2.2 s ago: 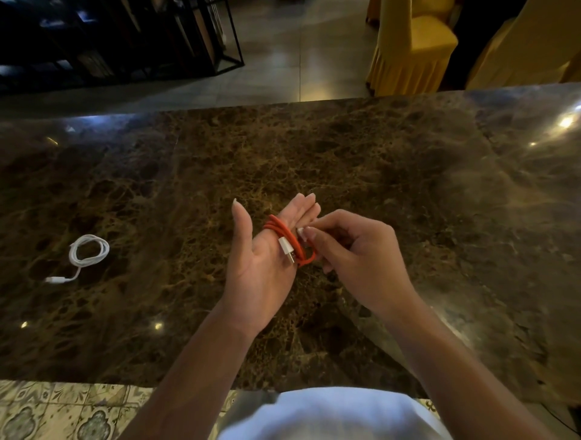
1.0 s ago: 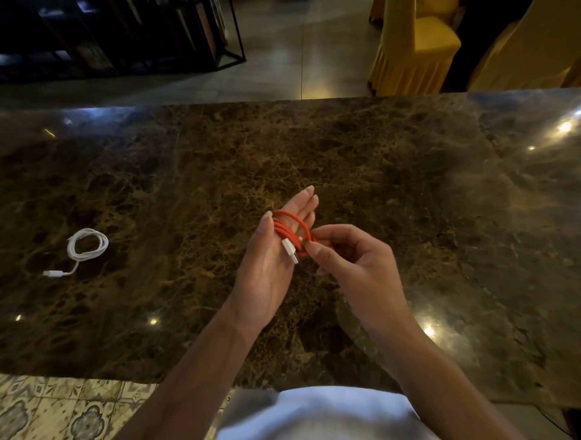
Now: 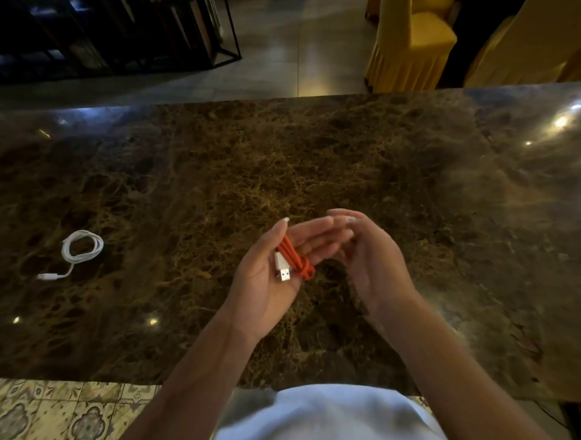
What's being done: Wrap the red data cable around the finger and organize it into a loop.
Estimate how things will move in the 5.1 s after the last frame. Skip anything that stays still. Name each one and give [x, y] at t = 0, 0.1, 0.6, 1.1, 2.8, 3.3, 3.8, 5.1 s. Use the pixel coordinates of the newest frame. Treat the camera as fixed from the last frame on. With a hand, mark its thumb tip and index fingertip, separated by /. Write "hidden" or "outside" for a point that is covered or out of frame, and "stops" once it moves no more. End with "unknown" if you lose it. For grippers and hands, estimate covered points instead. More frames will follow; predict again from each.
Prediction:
red data cable: [295, 258] [305, 269] [313, 301] [315, 310] [338, 286] [343, 280] [347, 291] [312, 289]
left hand: [292, 223]/[330, 229] [312, 230]/[353, 244] [330, 248]/[369, 314] [335, 252]/[349, 341] unknown
right hand: [343, 221]/[327, 220] [318, 219]/[301, 238] [307, 251]/[315, 277] [321, 272]/[330, 295] [321, 285]/[295, 268] [330, 288]/[312, 264] [336, 292]/[328, 279] [332, 267]/[331, 284]

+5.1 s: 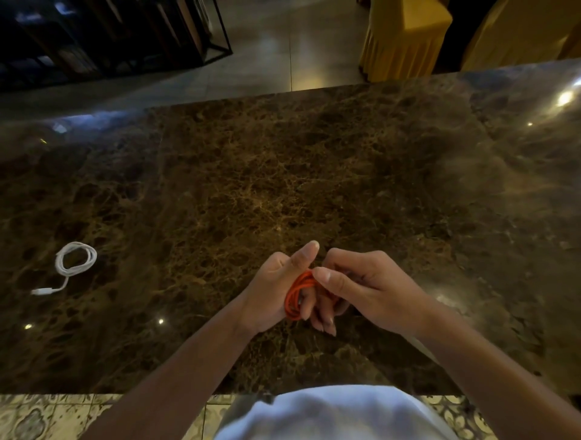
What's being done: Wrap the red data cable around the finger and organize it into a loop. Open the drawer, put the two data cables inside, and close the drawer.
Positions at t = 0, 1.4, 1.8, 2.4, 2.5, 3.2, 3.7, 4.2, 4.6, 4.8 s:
red data cable: [302, 294] [177, 295] [117, 288] [109, 268] [108, 268] [106, 272] [111, 274] stops
left hand: [322, 245]/[312, 306] [161, 287]/[168, 280] [103, 279]/[101, 275] [91, 265]/[79, 260] [85, 266]/[75, 261] [76, 282]/[76, 274] [118, 257]/[112, 232] [242, 279]/[228, 237] [293, 323]/[290, 275] [295, 322]/[292, 275]
right hand: [321, 271]/[323, 287] [168, 276]/[163, 270] [113, 271]/[112, 268] [116, 256]/[117, 245] [116, 256]/[117, 247] [121, 260]/[119, 250] [119, 235]/[126, 210] [263, 274]/[269, 238] [359, 382]/[370, 350] [408, 429]/[389, 423]

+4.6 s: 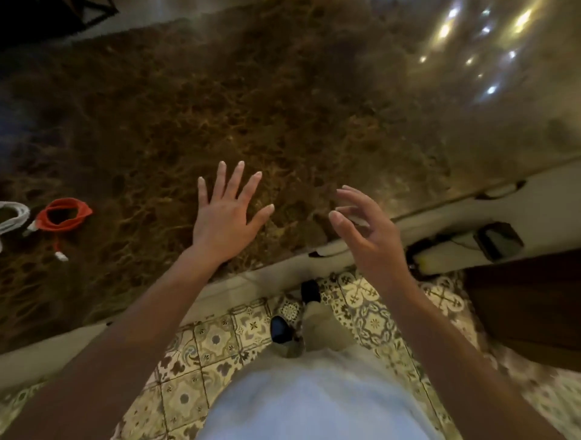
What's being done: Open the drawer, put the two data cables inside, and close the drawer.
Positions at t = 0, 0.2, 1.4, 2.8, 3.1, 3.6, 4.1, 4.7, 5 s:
red data cable: [63, 216] [63, 216] [63, 216] [63, 216] [63, 216] [63, 216] [58, 215] [69, 214] [106, 212]
white data cable: [11, 218] [11, 218] [11, 218] [11, 218] [11, 218] [11, 218] [14, 214] [14, 219] [28, 204]
white drawer with black handle: [322, 260] [322, 260] [362, 295] [358, 299] stops
left hand: [269, 205]/[255, 173] [271, 204]/[257, 173] [297, 223]/[270, 185] [162, 260]/[158, 236] [58, 282]/[43, 259] outside outside [2, 212]/[2, 222] [12, 199]/[22, 209]
right hand: [333, 212]/[336, 194] [375, 251]/[361, 258] [374, 309]/[384, 340] [373, 322]/[374, 302] [243, 295]/[251, 259] [78, 232]/[110, 202] [64, 227]/[65, 204] [79, 228]/[80, 215] [119, 231]/[118, 215]

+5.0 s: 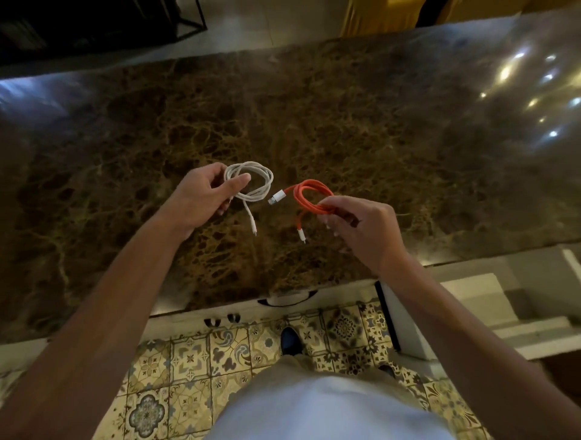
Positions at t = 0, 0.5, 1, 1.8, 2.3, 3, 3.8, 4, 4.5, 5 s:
red data cable: [313, 197] [493, 245] outside [510, 274] [489, 278] [500, 284] outside stops
white data cable: [249, 181] [409, 226] [502, 288] [457, 287] [442, 285] [443, 286] outside stops
white drawer with black handle: [490, 318] [490, 318] [490, 318] [490, 318] [490, 318] [490, 318] [490, 318] [490, 318] [489, 317] [477, 294]
left hand: [245, 175]/[243, 185] [409, 221]/[396, 227] [503, 285]/[485, 290] [456, 279]/[443, 284] [438, 282]/[426, 283] [428, 286]/[417, 279] [554, 268]/[550, 247] [509, 237]/[502, 212] [470, 220]/[441, 190] [467, 219]/[440, 189]
right hand: [324, 216]/[322, 201] [503, 265]/[499, 247] outside [512, 283]/[503, 275] [494, 304]/[486, 291] [504, 302]/[496, 296] outside outside [541, 361]/[533, 371] [524, 333]/[519, 345]

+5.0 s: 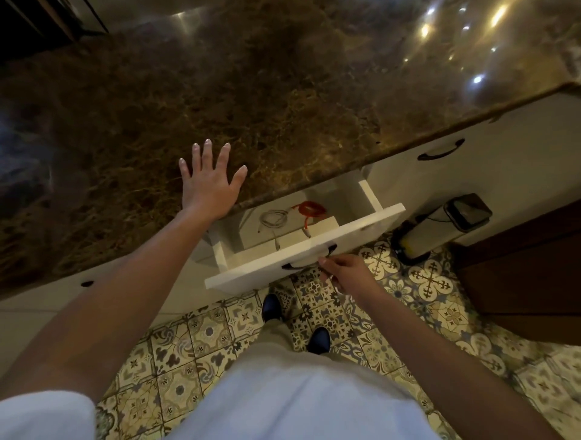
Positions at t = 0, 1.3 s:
white drawer with black handle: [302, 236] [289, 216]
right hand: [321, 259]/[319, 270] [299, 208]/[296, 218]

